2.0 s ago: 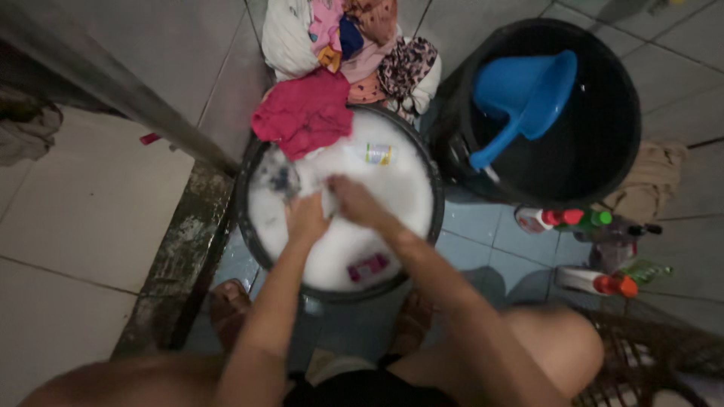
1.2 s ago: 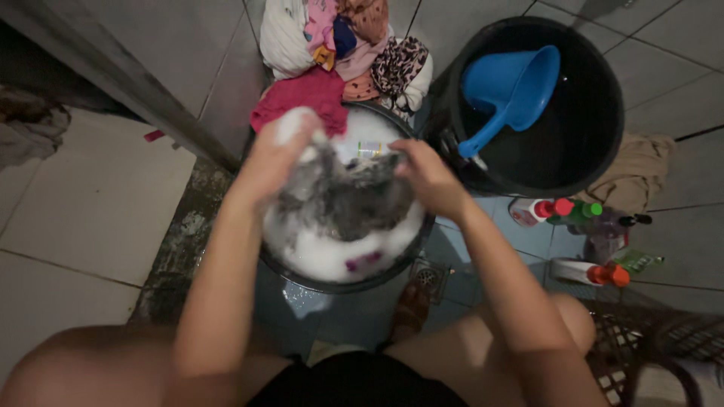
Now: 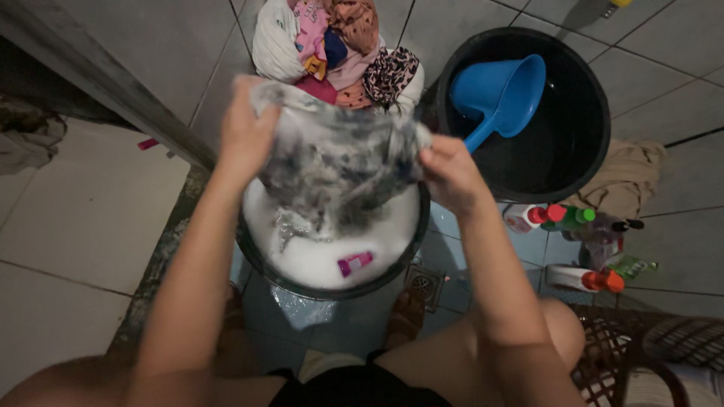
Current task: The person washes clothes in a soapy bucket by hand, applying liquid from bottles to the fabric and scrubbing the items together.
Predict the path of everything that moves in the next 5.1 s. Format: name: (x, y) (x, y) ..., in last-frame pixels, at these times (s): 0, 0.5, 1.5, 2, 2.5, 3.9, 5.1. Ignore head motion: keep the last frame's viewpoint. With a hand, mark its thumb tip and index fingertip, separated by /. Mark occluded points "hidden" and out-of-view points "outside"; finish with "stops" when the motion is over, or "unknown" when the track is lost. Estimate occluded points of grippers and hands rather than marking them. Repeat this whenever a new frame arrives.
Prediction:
grey and white tie-dye garment: (337, 164) (358, 179) (366, 175) (361, 177) (353, 185) (377, 208) (354, 174)
left hand: (272, 103)/(262, 87) (326, 138)/(332, 144) (316, 127)/(337, 142) (293, 103)/(333, 115) (324, 132)/(367, 139) (389, 223)/(371, 219) (276, 135)/(320, 124)
right hand: (425, 154)/(402, 146) (399, 159)/(395, 117) (427, 128)/(429, 144) (408, 147)/(412, 130) (371, 152)/(361, 141) (417, 138)/(422, 126) (395, 85)/(390, 92)

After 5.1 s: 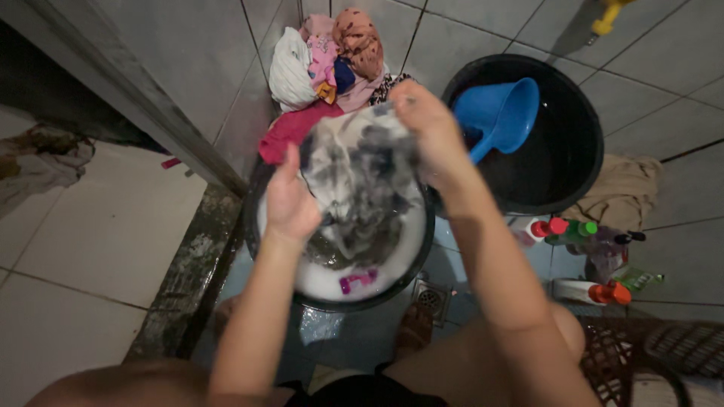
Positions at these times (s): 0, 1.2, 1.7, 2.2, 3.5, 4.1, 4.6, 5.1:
grey and white tie-dye garment: (362, 181) (344, 213) (347, 217) (347, 220) (344, 211) (380, 209) (356, 202) (370, 196)
purple bottle with orange-red cap: (359, 280) (378, 161) (371, 164) (370, 173) (381, 236) (378, 240) stops
left hand: (290, 145)/(330, 135) (307, 197)/(335, 185) (311, 198)/(337, 186) (310, 197)/(338, 184) (337, 171)/(346, 165) (343, 160)/(365, 172) (328, 171)/(333, 164) (346, 170)/(363, 166)
right hand: (399, 99)/(394, 105) (398, 158)/(400, 143) (385, 165)/(393, 153) (382, 172)/(391, 161) (393, 216)/(391, 193) (326, 198)/(341, 173) (385, 160)/(382, 170) (327, 186)/(333, 186)

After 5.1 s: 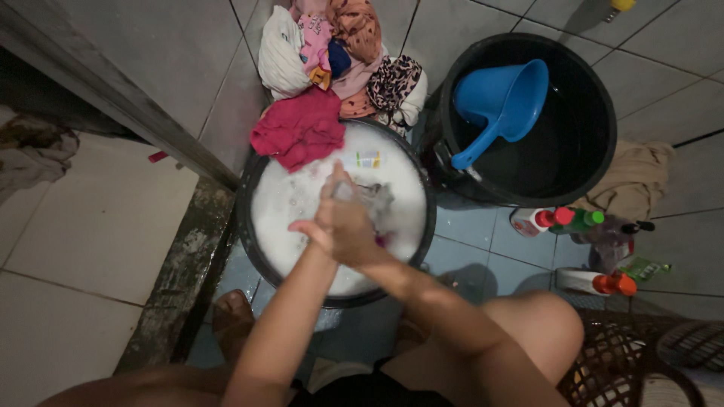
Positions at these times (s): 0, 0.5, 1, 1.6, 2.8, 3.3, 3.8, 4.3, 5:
grey and white tie-dye garment: (364, 200) (338, 203) (345, 192) (356, 219) (360, 213) (335, 205) (335, 199) (345, 212) (344, 212)
small white bottle with yellow-green label: (364, 159) (364, 159) (364, 159) (364, 159) hidden hidden (353, 143) (387, 166) (373, 169)
left hand: (338, 173)/(357, 168) (309, 148)/(320, 152) (327, 188)/(344, 167) (368, 185)/(383, 197) (330, 185)/(342, 175) (307, 192)/(321, 188) (314, 205)/(316, 200) (339, 222)/(347, 193) (337, 212)/(343, 197)
right hand: (318, 191)/(325, 190) (370, 180)/(361, 178) (377, 173)/(363, 153) (351, 169)/(355, 172) (333, 125)/(356, 154) (352, 164)/(354, 154) (362, 166)/(370, 131) (420, 153)/(401, 134) (404, 162)/(406, 159)

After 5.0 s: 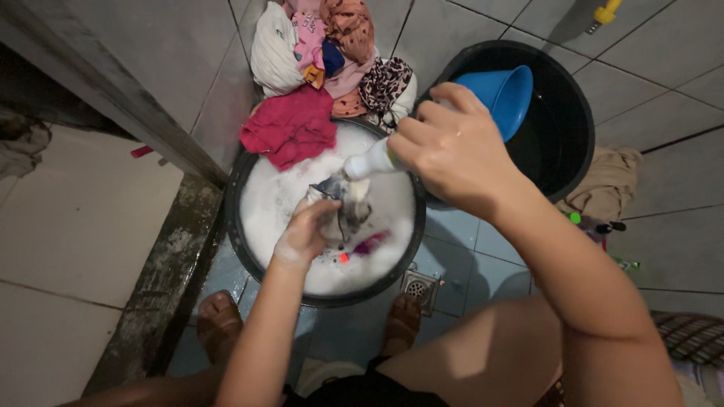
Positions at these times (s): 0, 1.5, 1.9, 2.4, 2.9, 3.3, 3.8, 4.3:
grey and white tie-dye garment: (342, 206) (328, 197) (353, 193) (317, 180) (319, 195) (331, 179) (341, 188) (349, 201)
small white bottle with yellow-green label: (379, 159) hidden hidden (404, 196) stops
left hand: (335, 206)/(341, 191) (266, 141)/(290, 146) (337, 171)/(364, 174) (310, 165)/(318, 143) (359, 171)/(371, 171) (270, 126)/(292, 118) (284, 135)/(293, 129) (352, 175)/(357, 167)
right hand: (410, 152)/(413, 149) (371, 183)/(366, 172) (344, 117)/(350, 135) (351, 198)/(341, 189) (321, 188)/(326, 178) (391, 103)/(391, 122) (399, 177)/(377, 152) (368, 136)/(367, 140)

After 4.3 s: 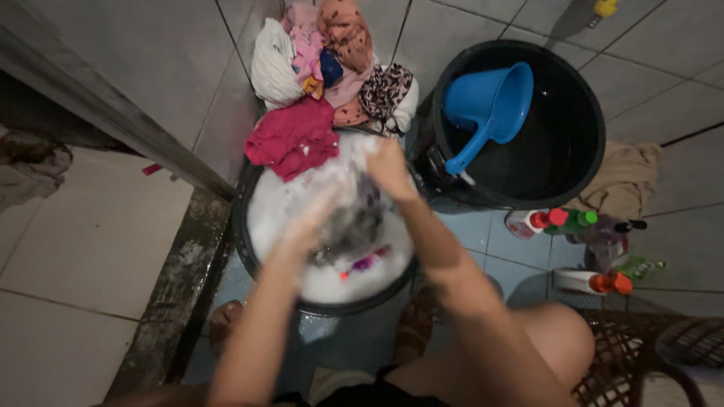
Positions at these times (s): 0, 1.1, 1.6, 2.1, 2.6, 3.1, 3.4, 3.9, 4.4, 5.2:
grey and white tie-dye garment: (351, 209) (336, 165) (337, 177) (368, 207) (333, 179) (331, 196) (354, 190) (362, 154) (363, 170) (344, 176)
left hand: (350, 184)/(356, 175) (301, 136)/(277, 80) (287, 131)/(303, 109) (336, 185)/(350, 182) (298, 140)/(310, 117) (348, 165)/(358, 167) (319, 167)/(337, 152) (312, 141)/(331, 101) (318, 164)/(319, 156) (295, 150)/(252, 98)
right hand: (369, 143)/(368, 147) (390, 177)/(390, 180) (378, 203)/(366, 187) (362, 119)/(365, 139) (346, 206)/(342, 183) (328, 167)/(340, 164) (373, 136)/(373, 152) (444, 96)/(419, 109) (414, 100)/(415, 105) (403, 161)/(406, 165)

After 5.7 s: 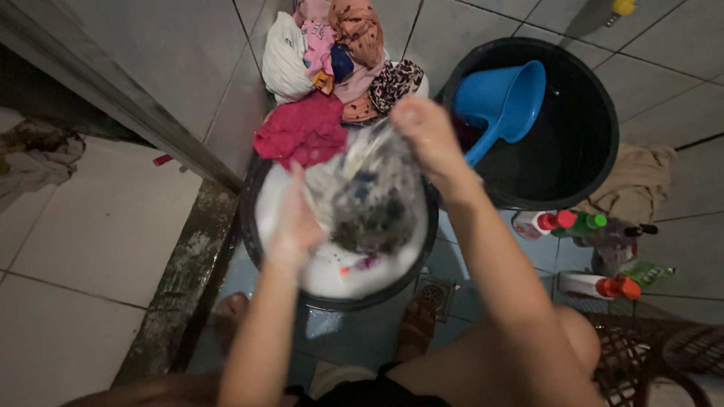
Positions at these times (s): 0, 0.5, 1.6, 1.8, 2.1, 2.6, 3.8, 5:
grey and white tie-dye garment: (368, 192) (343, 197) (331, 214) (323, 208) (326, 216) (327, 225) (337, 231) (320, 222)
purple bottle with orange-red cap: (362, 265) (362, 265) hidden hidden (348, 279) (353, 200) (352, 169) (376, 238)
left hand: (297, 156)/(319, 170) (328, 188)/(351, 185) (304, 184)/(326, 165) (303, 187)/(329, 168) (305, 191)/(330, 174) (301, 187)/(329, 171) (319, 191)/(349, 189) (292, 176)/(309, 186)
right hand: (394, 120)/(398, 120) (345, 232)/(355, 202) (336, 290)/(328, 273) (351, 281)/(351, 273) (360, 266)/(356, 265) (381, 228)/(376, 186) (387, 172)/(382, 137) (361, 207)/(358, 190)

